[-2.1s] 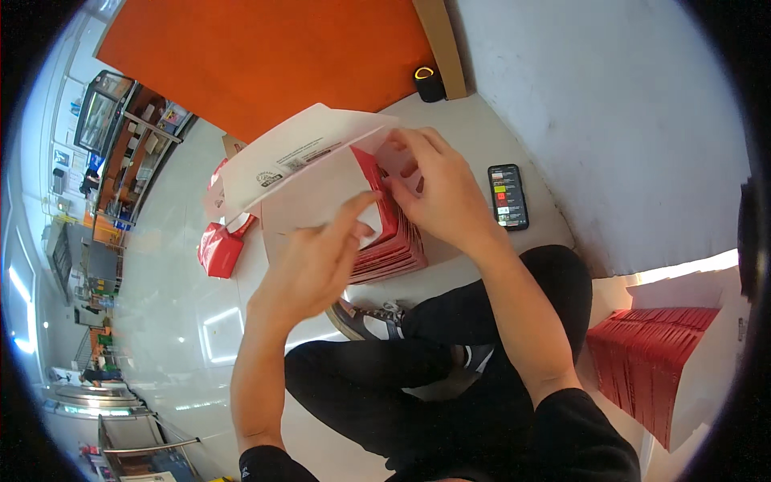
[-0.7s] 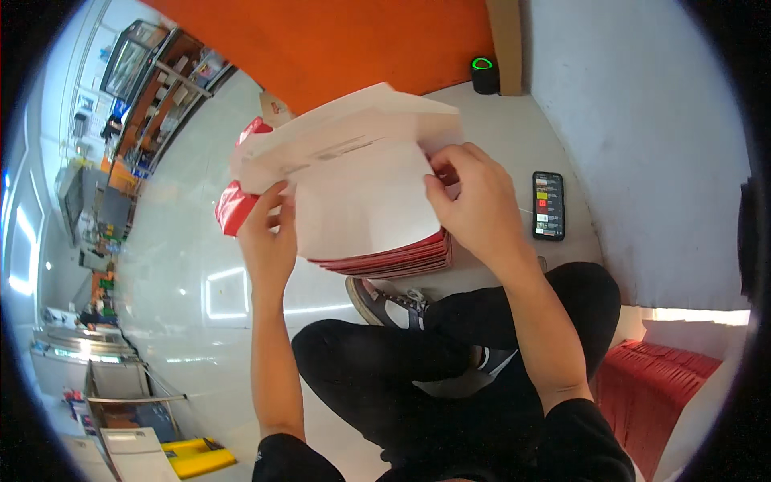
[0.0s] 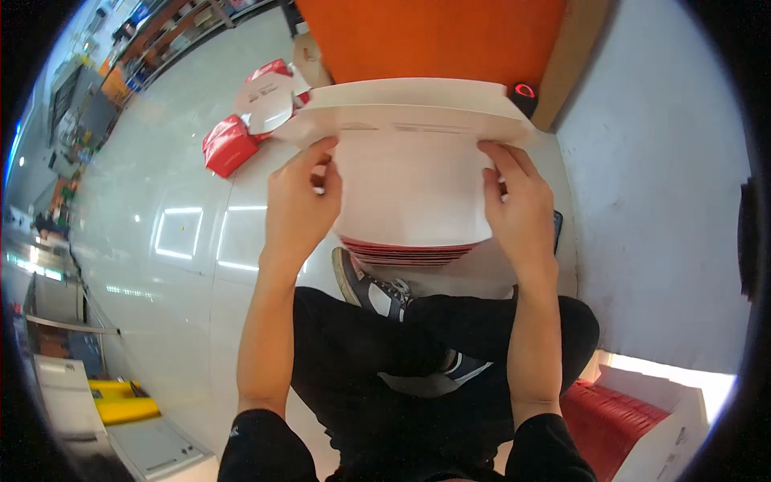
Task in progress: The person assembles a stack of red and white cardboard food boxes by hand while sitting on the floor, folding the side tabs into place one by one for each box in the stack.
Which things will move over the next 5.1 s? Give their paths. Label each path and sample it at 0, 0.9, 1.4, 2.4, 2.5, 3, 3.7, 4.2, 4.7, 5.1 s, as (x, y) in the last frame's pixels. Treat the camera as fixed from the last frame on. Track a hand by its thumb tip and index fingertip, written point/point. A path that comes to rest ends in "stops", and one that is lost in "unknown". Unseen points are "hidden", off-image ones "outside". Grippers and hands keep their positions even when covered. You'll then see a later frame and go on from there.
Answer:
stack of nested red and white food boxes: (410, 217) (506, 281) (485, 251) (430, 248) (427, 247) (444, 246) (441, 252) (448, 244) stops
red and white cardboard food box: (270, 102) (273, 106) (279, 138) (516, 195) (501, 187) (446, 158) (448, 163) (429, 162) (446, 167) (454, 152)
left hand: (334, 167)/(339, 140) (292, 136)/(285, 118) (294, 173)/(294, 169) (360, 189)/(349, 159) (363, 186)/(355, 151) (364, 200)/(363, 167) (420, 254)/(392, 224) (408, 245)/(385, 245) (491, 242)/(525, 198) (479, 221)/(498, 189)
right hand: (495, 171)/(491, 149) (553, 194)/(563, 177) (542, 210)/(554, 193) (586, 287)/(604, 146) (582, 271)/(590, 140) (547, 226)/(559, 107) (529, 238)/(529, 118) (483, 227)/(505, 137) (508, 217)/(500, 162) (480, 190)/(480, 148)

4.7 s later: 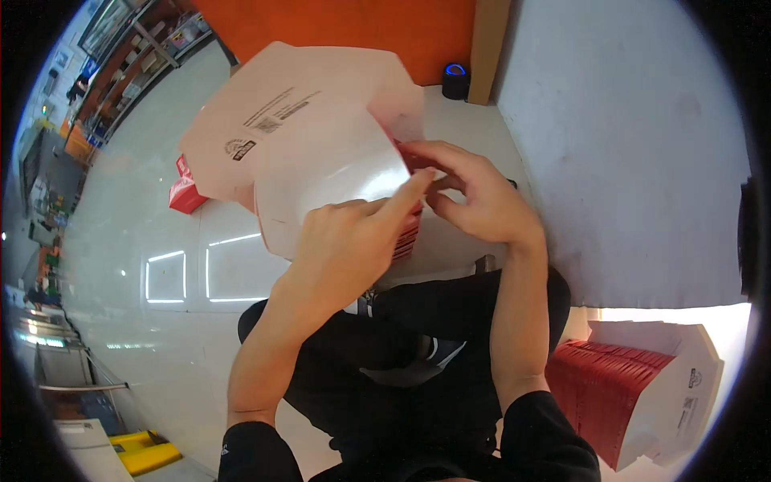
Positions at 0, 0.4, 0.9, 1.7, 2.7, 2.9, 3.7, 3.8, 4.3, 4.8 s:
stack of nested red and white food boxes: (404, 231) (404, 231) (404, 231) (380, 241) (388, 240) (391, 237) (365, 224) (359, 224) (351, 226) (334, 226)
red and white cardboard food box: (319, 169) (322, 154) (329, 158) (346, 177) (358, 176) (350, 176) (347, 173) (339, 173) (341, 183) (328, 178)
left hand: (408, 224)/(427, 174) (390, 207)/(398, 173) (378, 223)/(403, 191) (354, 166)/(373, 155) (367, 173)/(389, 155) (367, 178)/(399, 160) (276, 182)/(283, 161) (273, 182)/(281, 163) (259, 191)/(266, 173) (246, 218)/(249, 199)
right hand: (426, 196)/(405, 146) (399, 177)/(389, 138) (408, 181)/(395, 143) (402, 157)/(403, 137) (412, 155)/(409, 162) (415, 162)/(413, 165) (409, 164)/(409, 165) (410, 166)/(409, 165) (406, 164)/(409, 152) (379, 240)/(378, 190)

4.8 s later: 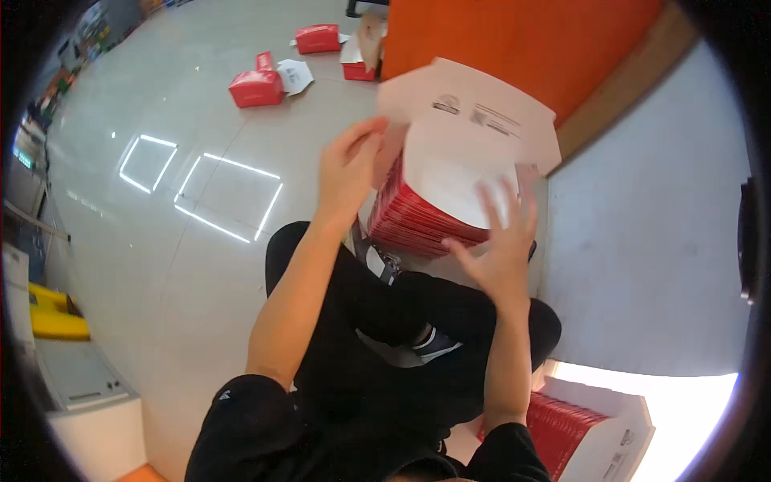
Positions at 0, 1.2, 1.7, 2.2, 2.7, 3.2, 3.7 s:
stack of nested red and white food boxes: (440, 193) (455, 135) (480, 156) stops
red and white cardboard food box: (460, 157) (499, 96) (495, 117) (495, 117) hidden hidden hidden
red and white cardboard food box: (364, 51) (364, 51) (364, 51) (357, 100) (480, 64) (513, 90) (508, 106)
red and white cardboard food box: hidden hidden (365, 104) (366, 129) (369, 113) (376, 85) (376, 85)
left hand: (366, 139)/(375, 127) (272, 408)/(255, 399) (295, 159)/(298, 143) (347, 119)/(346, 121) (502, 111)/(494, 107) (543, 140)/(536, 127) (447, 86)/(455, 74)
right hand: (467, 223)/(493, 188) (481, 173)/(501, 154) (506, 220)/(539, 206) (489, 230)/(506, 213) (473, 160)/(550, 92) (517, 170)/(566, 131) (514, 166)/(555, 125)

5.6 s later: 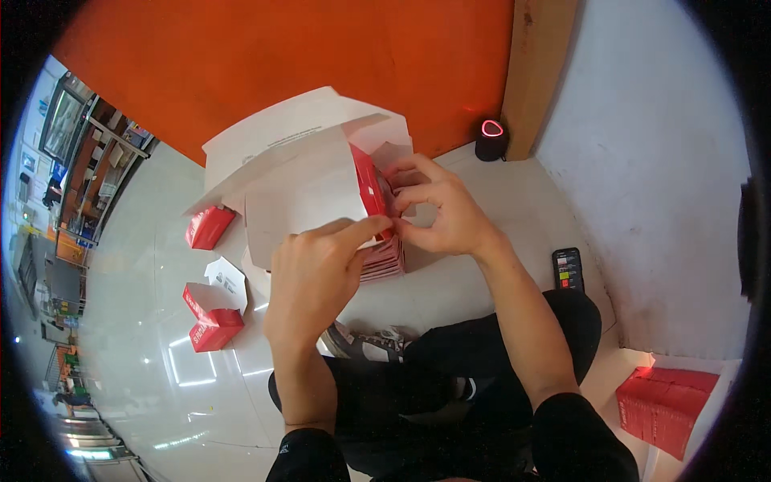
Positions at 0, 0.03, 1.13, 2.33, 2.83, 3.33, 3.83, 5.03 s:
stack of nested red and white food boxes: (383, 255) (383, 255) (383, 255) (325, 274) (321, 277) (324, 252) (359, 288) (359, 288)
red and white cardboard food box: (313, 187) (312, 188) (308, 208) (307, 212) (304, 218) (304, 208) (266, 229) hidden
red and white cardboard food box: (274, 291) (274, 291) (274, 291) (274, 291) (274, 291) (270, 264) (174, 327) (291, 204)
left hand: (362, 246)/(381, 223) (362, 247)/(384, 223) (334, 200)/(343, 197) (245, 234)/(243, 229) (245, 234)/(241, 231) (305, 301)/(298, 288) (206, 337)/(200, 332) (289, 266)/(292, 256)
right hand: (401, 223)/(399, 215) (400, 224)/(398, 216) (372, 222)/(375, 214) (380, 198)/(392, 204) (372, 204)/(382, 211) (377, 199)/(392, 206) (332, 317)/(292, 232) (350, 250)/(337, 160)

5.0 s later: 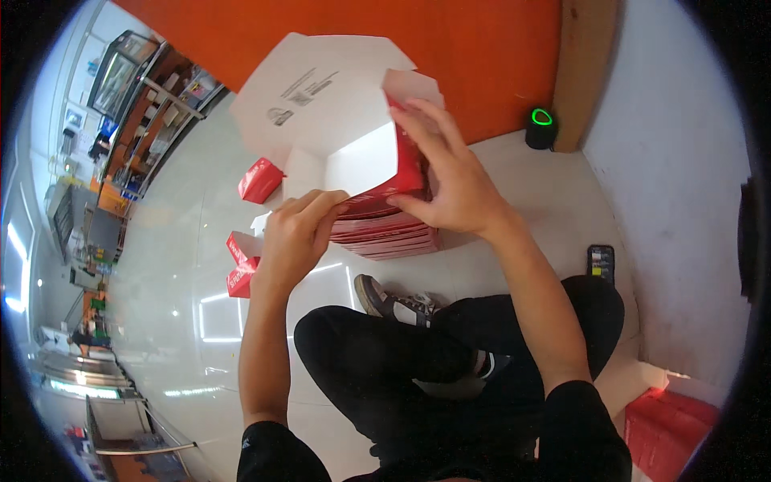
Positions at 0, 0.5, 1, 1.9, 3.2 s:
red and white cardboard food box: (349, 145) (351, 138) (351, 124) (353, 152) (340, 165)
left hand: (339, 205)/(343, 196) (382, 201)/(398, 160) (375, 182)/(390, 166) (358, 143)/(372, 136) (367, 158)/(377, 160)
right hand: (397, 196)/(396, 111) (399, 193)/(404, 124) (410, 186)/(412, 176) (396, 179)/(395, 174) (395, 183)/(393, 173)

